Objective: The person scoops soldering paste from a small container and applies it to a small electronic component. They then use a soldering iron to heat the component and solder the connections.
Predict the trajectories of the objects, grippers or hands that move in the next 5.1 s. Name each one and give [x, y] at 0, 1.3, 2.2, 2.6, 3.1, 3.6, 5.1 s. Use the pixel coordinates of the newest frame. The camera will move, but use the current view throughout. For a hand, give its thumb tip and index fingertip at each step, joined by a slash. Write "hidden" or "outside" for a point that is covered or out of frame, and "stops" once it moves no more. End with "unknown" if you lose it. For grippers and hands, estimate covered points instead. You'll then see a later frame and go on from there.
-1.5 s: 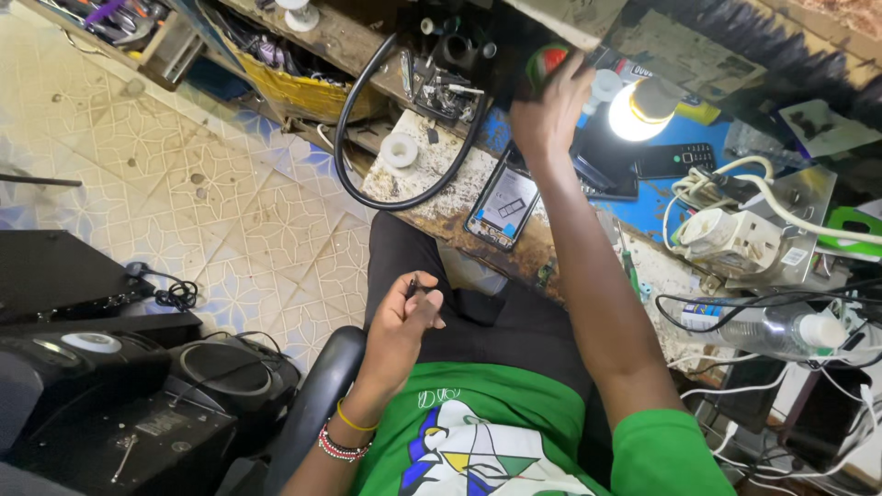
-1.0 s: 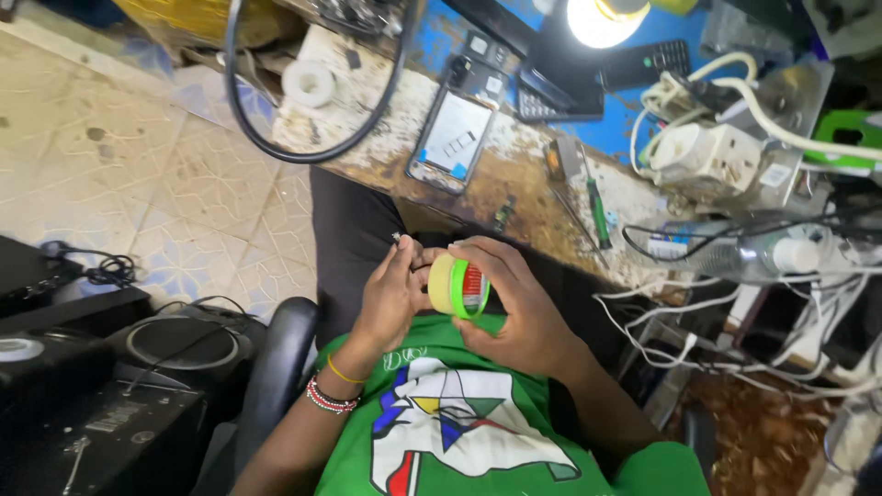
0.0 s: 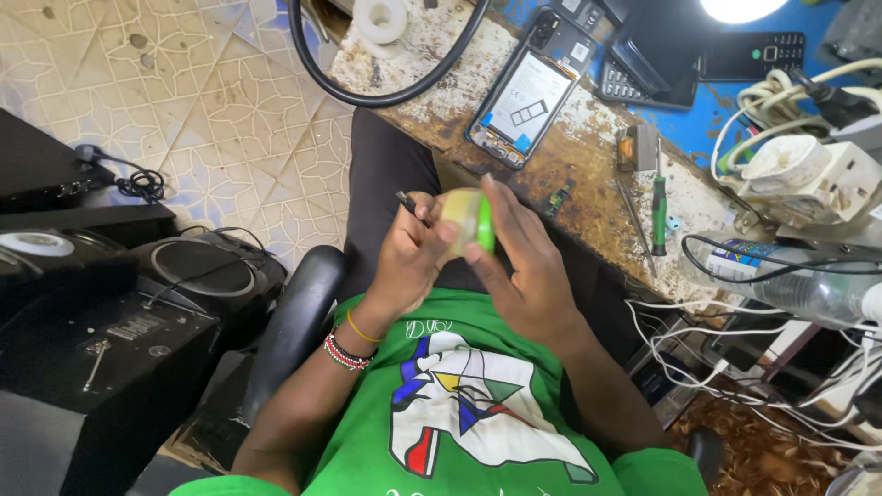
small jar of yellow soldering paste: [462, 220] [508, 289] [481, 257] [482, 261] [481, 260] [481, 260] [441, 245]
green jar lid: [485, 225] [531, 106] stops
small black plug with metal connector: [407, 203] hidden [497, 261] [489, 262] [485, 264] [486, 264] [559, 106]
left hand: [450, 223]/[425, 215] [497, 271]/[500, 241] [450, 207]/[512, 234] [459, 209]/[512, 242] [460, 206]/[510, 245] [460, 203]/[510, 247] [408, 195]/[467, 240]
right hand: [472, 245]/[484, 181] [477, 236]/[469, 216] [512, 262]/[511, 246] [510, 256]/[501, 249] [507, 255]/[495, 248] [505, 256]/[495, 247] [555, 143]/[546, 116]

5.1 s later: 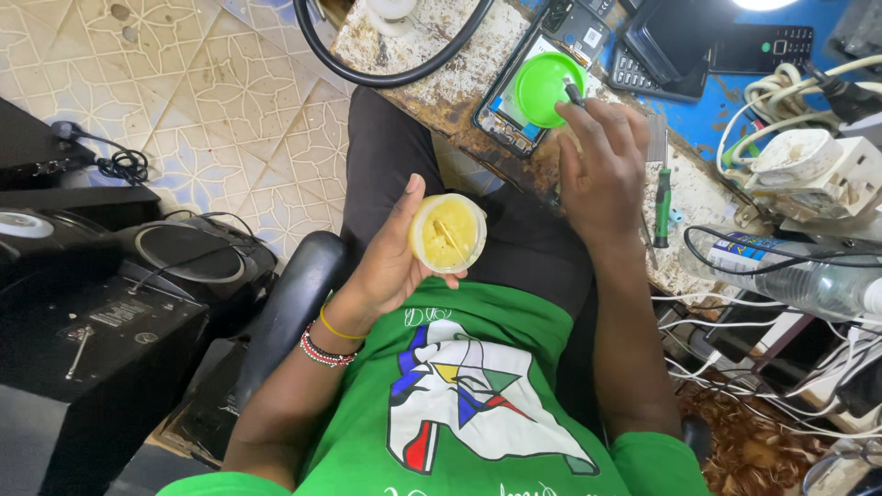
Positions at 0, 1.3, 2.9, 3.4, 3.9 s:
small jar of yellow soldering paste: [448, 233] [478, 198] hidden hidden hidden
green jar lid: [549, 90] [495, 223] hidden hidden hidden
small black plug with metal connector: [573, 94] [536, 174] [625, 271] [590, 235] [390, 175]
left hand: [416, 181]/[474, 229] [498, 239]/[484, 164] unknown
right hand: [567, 132]/[559, 103] [534, 208]/[542, 182] [651, 309]/[642, 288] [617, 257]/[611, 241] [443, 100]/[434, 81]

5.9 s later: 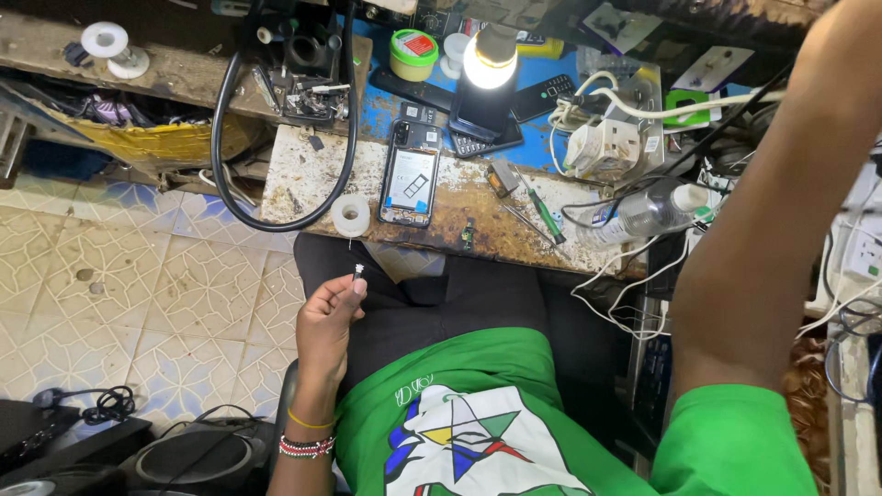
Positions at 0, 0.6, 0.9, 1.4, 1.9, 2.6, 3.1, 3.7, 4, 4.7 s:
small black plug with metal connector: [358, 273] [349, 277] [353, 277] [354, 272] [344, 262] [338, 262] [323, 257] stops
soldering iron: hidden [816, 174] [798, 218] [622, 267] [449, 249] [440, 240] [430, 233] [417, 233] stops
left hand: [360, 285]/[356, 280] [352, 286]/[348, 283] [353, 287]/[348, 278] [350, 279]/[343, 281] [346, 266]/[334, 270] [334, 258]/[331, 274] [311, 256]/[319, 272] stops

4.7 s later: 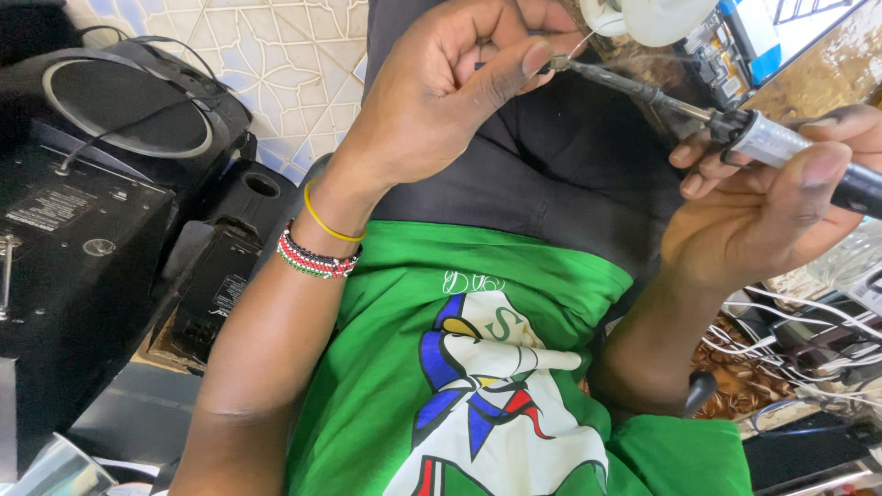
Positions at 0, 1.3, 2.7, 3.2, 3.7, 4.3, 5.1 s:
right hand: [836, 157]/[805, 144] [832, 156]/[801, 141] [831, 160]/[761, 161] [823, 156]/[751, 165] [822, 155]/[752, 162] [823, 161]/[749, 168] [825, 157]/[745, 170]

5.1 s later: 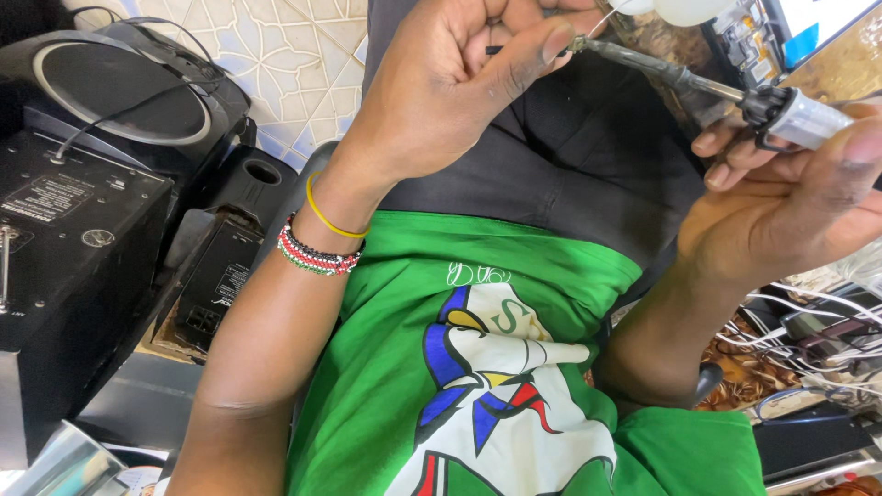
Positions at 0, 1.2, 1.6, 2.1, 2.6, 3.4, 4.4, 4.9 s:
soldering iron: [779, 110] [778, 113] [790, 127] [783, 122] [780, 120] [784, 115] [784, 118] [777, 117]
left hand: [561, 36]/[540, 69] [567, 40]/[552, 70] [561, 35]/[536, 66] [562, 36]/[546, 62] [566, 39]/[553, 63] [562, 41]/[568, 49] [564, 42]/[558, 59] [564, 43]/[575, 46]
right hand: [863, 148]/[770, 160] [858, 149]/[769, 159] [864, 166]/[837, 127] [860, 163]/[833, 124] [862, 159]/[829, 120] [862, 159]/[834, 119] [861, 158]/[828, 120] [857, 160]/[827, 118]

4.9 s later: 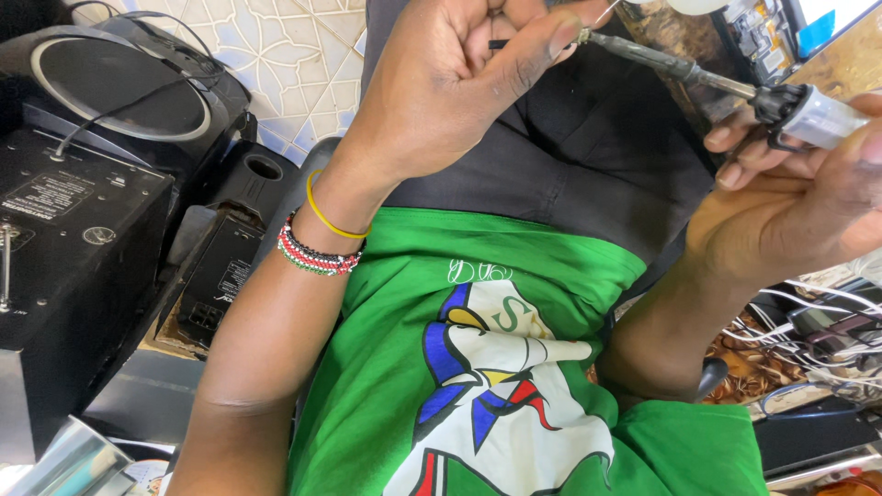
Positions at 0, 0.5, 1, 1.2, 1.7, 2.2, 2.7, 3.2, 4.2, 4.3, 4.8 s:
small black plug with metal connector: [582, 36] [582, 38] [582, 38] [582, 41] [580, 41] [580, 41] [580, 40] [578, 40] [720, 165] [747, 144] [738, 137]
soldering iron: [791, 109] [788, 109] [795, 110] [791, 114] [784, 113] [787, 112] [787, 109] [786, 110] [866, 314] [870, 300] [850, 240]
left hand: [570, 33]/[581, 36] [570, 31]/[539, 61] [570, 34]/[561, 38] [574, 33]/[603, 5] [570, 35]/[600, 5] [570, 35]/[599, 5] [568, 33]/[601, 5] [570, 35]/[600, 5] [708, 160]/[685, 170] [733, 143]/[706, 152] [731, 133]/[705, 139]
right hand: [875, 154]/[843, 110] [871, 152]/[840, 110] [876, 154]/[846, 113] [877, 155]/[842, 112] [870, 157]/[838, 110] [872, 153]/[841, 111] [873, 148]/[843, 107] [870, 149]/[837, 108] outside/[859, 326] outside/[860, 310] outside/[825, 254]

